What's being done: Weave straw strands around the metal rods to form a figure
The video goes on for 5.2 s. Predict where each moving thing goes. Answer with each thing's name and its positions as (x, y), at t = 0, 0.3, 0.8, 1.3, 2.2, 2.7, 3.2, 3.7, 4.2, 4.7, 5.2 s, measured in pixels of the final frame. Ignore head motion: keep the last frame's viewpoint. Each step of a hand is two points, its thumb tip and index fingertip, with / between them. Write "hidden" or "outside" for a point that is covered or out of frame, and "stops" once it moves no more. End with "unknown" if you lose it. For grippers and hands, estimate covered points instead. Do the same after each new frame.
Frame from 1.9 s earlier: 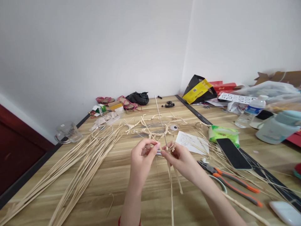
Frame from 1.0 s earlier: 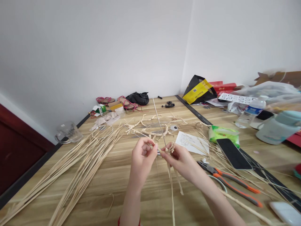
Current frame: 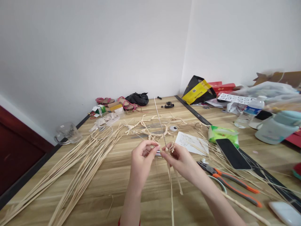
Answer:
left hand: (159, 146)/(158, 147) (158, 146)/(156, 147) (159, 145)/(150, 146) (159, 145)/(158, 145) (160, 145)/(158, 146) (160, 145)/(158, 146) (160, 145)/(161, 145) (162, 146)/(165, 148) (161, 146)/(159, 143) (161, 145)/(157, 147) (162, 146)/(159, 149)

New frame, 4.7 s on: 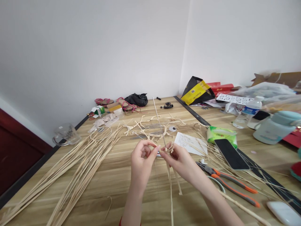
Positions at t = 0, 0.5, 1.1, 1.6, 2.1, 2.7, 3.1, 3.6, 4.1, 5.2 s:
left hand: (159, 146)/(155, 148) (160, 147)/(157, 150) (159, 146)/(156, 149) (160, 147)/(156, 150) (158, 147)/(153, 147) (158, 147)/(151, 149) (158, 146)/(151, 149) (157, 146)/(153, 149) (155, 144)/(151, 145) (154, 144)/(147, 149)

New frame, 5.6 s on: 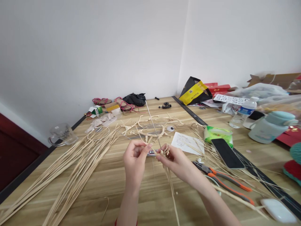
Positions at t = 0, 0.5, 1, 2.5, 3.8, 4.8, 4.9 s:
straw-wrapped metal rod figure: (161, 151) (155, 148) (156, 146) (164, 145) (162, 146) stops
left hand: (151, 144)/(145, 147) (147, 143)/(141, 147) (151, 145)/(147, 147) (154, 144)/(151, 143) (155, 145)/(155, 146) stops
right hand: (157, 156)/(158, 156) (153, 155)/(161, 130) (152, 151)/(150, 151) (160, 147)/(157, 146) (160, 147)/(157, 147) stops

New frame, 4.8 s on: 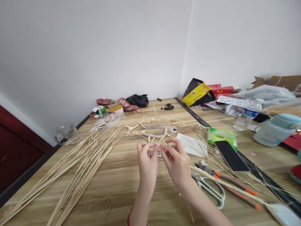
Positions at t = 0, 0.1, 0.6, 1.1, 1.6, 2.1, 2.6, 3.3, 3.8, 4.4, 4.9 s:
straw-wrapped metal rod figure: (164, 146) (164, 146) (164, 148) (165, 148) (167, 146) (166, 147) (165, 148) (167, 148) (168, 149) (170, 147) (173, 148)
left hand: (158, 144)/(158, 147) (158, 144)/(158, 147) (156, 143)/(158, 147) (157, 144)/(160, 148) (162, 146)/(165, 149) (160, 146)/(161, 149) (158, 144)/(159, 151) (161, 146)/(161, 152) (163, 149)/(165, 151) (161, 146)/(163, 147) (166, 153)/(172, 152)
right hand: (164, 149)/(160, 148) (163, 149)/(160, 148) (162, 150)/(159, 151) (161, 151)/(161, 154) (164, 150)/(163, 153) (165, 148)/(162, 151) (164, 150)/(161, 152) (165, 152)/(164, 156) (166, 151)/(164, 156) (168, 149)/(166, 152) (172, 146)/(169, 148)

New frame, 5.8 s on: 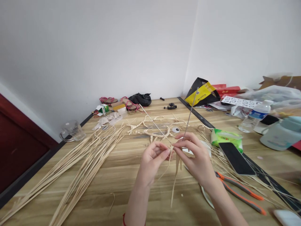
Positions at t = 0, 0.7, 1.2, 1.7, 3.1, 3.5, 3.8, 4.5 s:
straw-wrapped metal rod figure: (175, 148) (174, 148) (175, 148) (173, 150) (174, 149) (171, 153) stops
left hand: (172, 150)/(166, 150) (173, 157)/(166, 147) (175, 158)/(166, 148) (169, 151)/(162, 144) (165, 149)/(163, 139) (167, 149)/(159, 141) (166, 148)/(162, 148) (168, 149)/(163, 151)
right hand: (176, 147)/(174, 149) (175, 147)/(172, 149) (176, 147)/(173, 149) (173, 150)/(172, 150) (171, 152)/(169, 144) (169, 157)/(166, 151) (167, 162)/(164, 156) (167, 157)/(168, 161)

